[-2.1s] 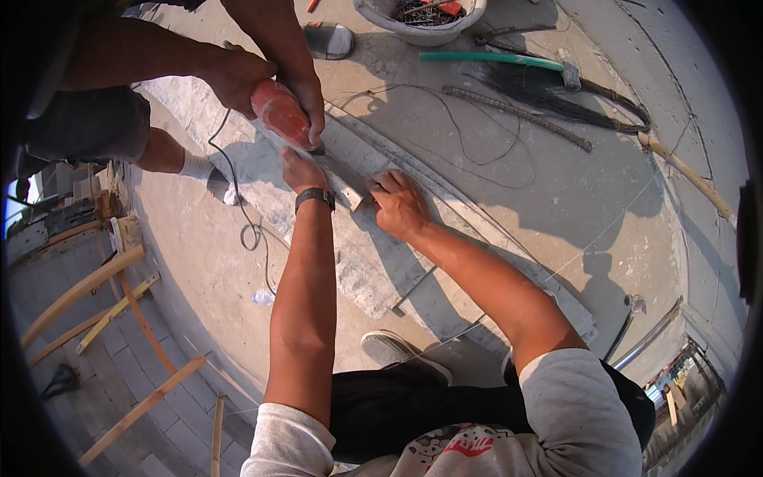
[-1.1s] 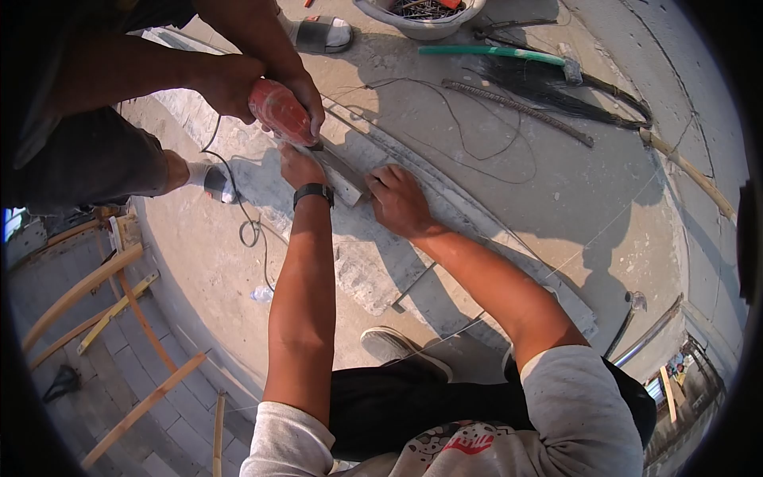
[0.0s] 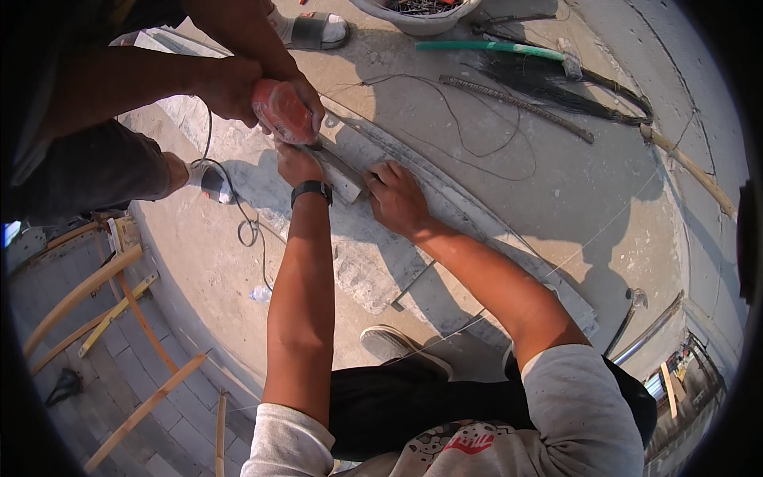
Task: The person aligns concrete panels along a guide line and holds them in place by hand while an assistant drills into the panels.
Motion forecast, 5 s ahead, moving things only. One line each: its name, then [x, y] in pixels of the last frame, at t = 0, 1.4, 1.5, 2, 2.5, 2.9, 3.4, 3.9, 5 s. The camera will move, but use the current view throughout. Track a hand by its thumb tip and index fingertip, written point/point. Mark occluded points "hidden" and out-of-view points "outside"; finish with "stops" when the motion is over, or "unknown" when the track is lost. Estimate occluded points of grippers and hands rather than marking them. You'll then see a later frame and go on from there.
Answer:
left hand: [275, 138]/[290, 132] [301, 128]/[293, 137] [301, 129]/[293, 139] [299, 128]/[295, 138] [300, 128]/[294, 141] [300, 128]/[284, 147] [301, 129]/[288, 146] stops

